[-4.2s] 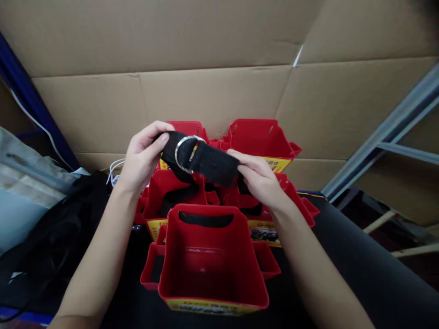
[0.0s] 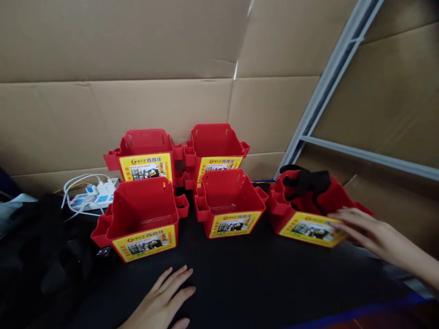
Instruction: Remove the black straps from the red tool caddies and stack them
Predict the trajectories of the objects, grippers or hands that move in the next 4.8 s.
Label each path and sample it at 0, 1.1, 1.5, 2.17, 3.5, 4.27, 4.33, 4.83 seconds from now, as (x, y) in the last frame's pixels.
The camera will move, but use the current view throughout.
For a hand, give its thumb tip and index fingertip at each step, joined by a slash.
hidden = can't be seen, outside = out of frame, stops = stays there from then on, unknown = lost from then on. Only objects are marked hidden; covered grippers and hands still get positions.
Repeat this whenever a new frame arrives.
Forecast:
red tool caddy with yellow label: (313, 210) (244, 180) stops
black strap with metal rings: (307, 185) (258, 160) stops
red tool caddy with yellow label: (230, 203) (230, 203) (230, 203) (230, 203) (180, 254) (183, 260) stops
black strap with metal rings: hidden hidden hidden hidden hidden (94, 193) (124, 192) (171, 160)
left hand: (181, 311)/(198, 289) (177, 287)/(191, 271) (175, 281)/(189, 270) (174, 281)/(187, 272) (134, 228)/(130, 226) (96, 185)/(99, 180) (125, 179)/(128, 175) (130, 171)/(126, 185)
right hand: (337, 225)/(329, 219) (226, 243)/(212, 243) (193, 255)/(183, 247) (194, 256)/(183, 246) (186, 306)/(163, 301) (154, 234)/(147, 195) (155, 211)/(151, 174) (211, 151)/(205, 145)

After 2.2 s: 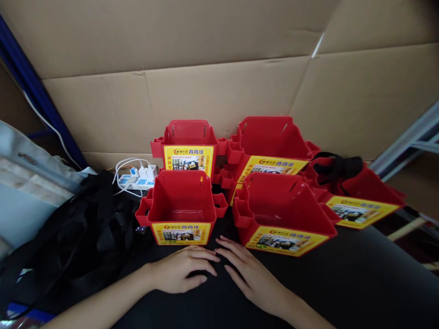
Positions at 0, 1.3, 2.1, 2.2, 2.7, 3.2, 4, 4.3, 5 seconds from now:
red tool caddy with yellow label: (285, 215) (218, 259) (218, 265) stops
black strap with metal rings: hidden hidden (144, 178) (172, 182) (218, 155) (231, 159) (244, 148) (243, 159) (230, 184)
left hand: (204, 282)/(219, 278) (170, 217)/(167, 215) (147, 170)/(148, 166) (175, 169)/(177, 165) (176, 161)/(170, 175) unknown
right hand: (227, 263)/(215, 249) (226, 323)/(198, 305) (202, 235)/(196, 190) (205, 210)/(202, 168) (270, 149)/(262, 142) (320, 144)/(312, 137) (323, 144)/(313, 161) (311, 159)/(306, 146) (248, 185)/(237, 167)

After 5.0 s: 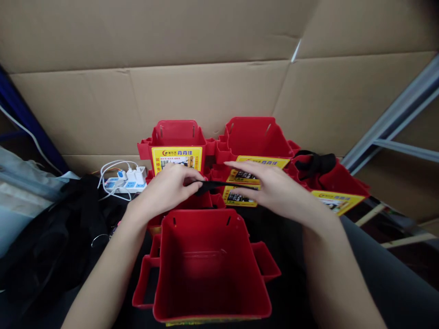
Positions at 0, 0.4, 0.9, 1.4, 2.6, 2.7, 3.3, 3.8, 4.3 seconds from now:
red tool caddy with yellow label: (209, 267) (206, 268) (204, 270) (204, 269) (203, 270) (202, 270) stops
black strap with metal rings: (218, 185) (228, 201) (240, 201) (238, 199) (241, 202) (241, 202) (238, 202) (234, 203) (240, 209)
left hand: (198, 183)/(205, 184) (215, 215)/(218, 202) (211, 218)/(218, 218) (211, 218)/(217, 216) (211, 220)/(219, 219) (210, 221)/(218, 220) (211, 220)/(217, 220) (211, 219)/(215, 221) (208, 216)/(209, 220)
right hand: (236, 184)/(225, 167) (234, 196)/(226, 199) (234, 214)/(227, 216) (231, 212)/(225, 214) (237, 219)/(225, 218) (237, 219)/(228, 219) (233, 217)/(225, 218) (229, 219)/(219, 217) (238, 221)/(224, 215)

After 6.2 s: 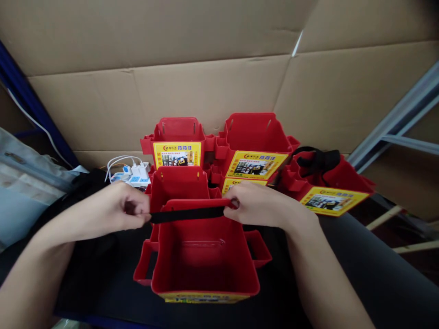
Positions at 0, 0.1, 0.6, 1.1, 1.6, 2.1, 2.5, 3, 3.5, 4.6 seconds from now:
red tool caddy with yellow label: (204, 251) (206, 251) (205, 253) (211, 259) (211, 255) (209, 259) (209, 254) stops
black strap with metal rings: (188, 215) (180, 212) (180, 210) (154, 209) (216, 234) (162, 223) (160, 205) (165, 217) (162, 211) (146, 205)
left hand: (140, 219)/(137, 226) (128, 212)/(126, 221) (117, 185)/(116, 187) (215, 218)/(210, 212) (200, 248)/(189, 254) (112, 205)/(118, 208) (119, 189)/(124, 186) (135, 200)/(122, 198) (132, 195)/(137, 182) (75, 149)/(68, 130)
right hand: (229, 208)/(241, 212) (228, 208)/(242, 212) (229, 210)/(217, 203) (227, 205)/(226, 208) (229, 202)/(236, 208) (211, 222)/(194, 202) (202, 227)/(194, 207) (203, 207)/(194, 198) (200, 212)/(195, 198) (220, 250)/(214, 256)

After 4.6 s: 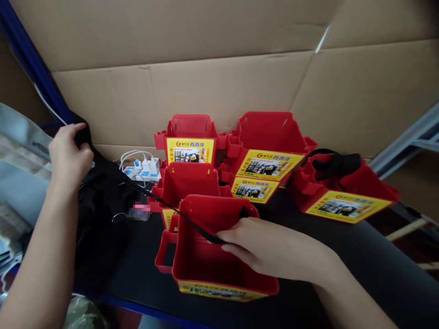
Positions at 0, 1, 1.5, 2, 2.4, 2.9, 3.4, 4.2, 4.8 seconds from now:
black strap with metal rings: (158, 198) (233, 259) (233, 259) (232, 259) (238, 256) (218, 171) (213, 254) (164, 177) (214, 220)
left hand: (96, 141)/(91, 124) (182, 240)/(192, 225) unknown
right hand: (231, 246)/(225, 251) (198, 198)/(186, 200) (199, 199)/(188, 202) (198, 198)/(188, 203) (208, 172)/(204, 174) (244, 146)/(240, 143) (218, 202)/(218, 208) (221, 200)/(226, 211) (250, 190)/(242, 190)

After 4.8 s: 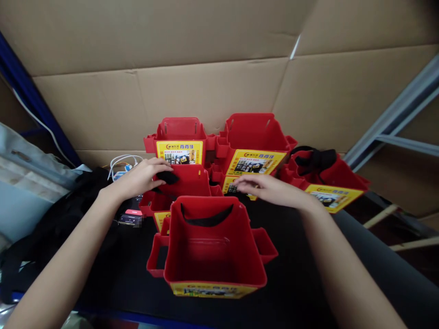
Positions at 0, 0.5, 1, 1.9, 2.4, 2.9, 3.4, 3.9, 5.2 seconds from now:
black strap with metal rings: (206, 219) (209, 217) (229, 162) (230, 162) (231, 178) (219, 170) (227, 166) (212, 170) (212, 166)
left hand: (163, 179)/(173, 171) (167, 160)/(170, 158) (235, 168)/(225, 168) (192, 155)/(180, 147) (239, 185)/(229, 182) (191, 165)/(190, 163) (188, 167)/(185, 167) (204, 169)/(207, 169) (210, 166)/(211, 172)

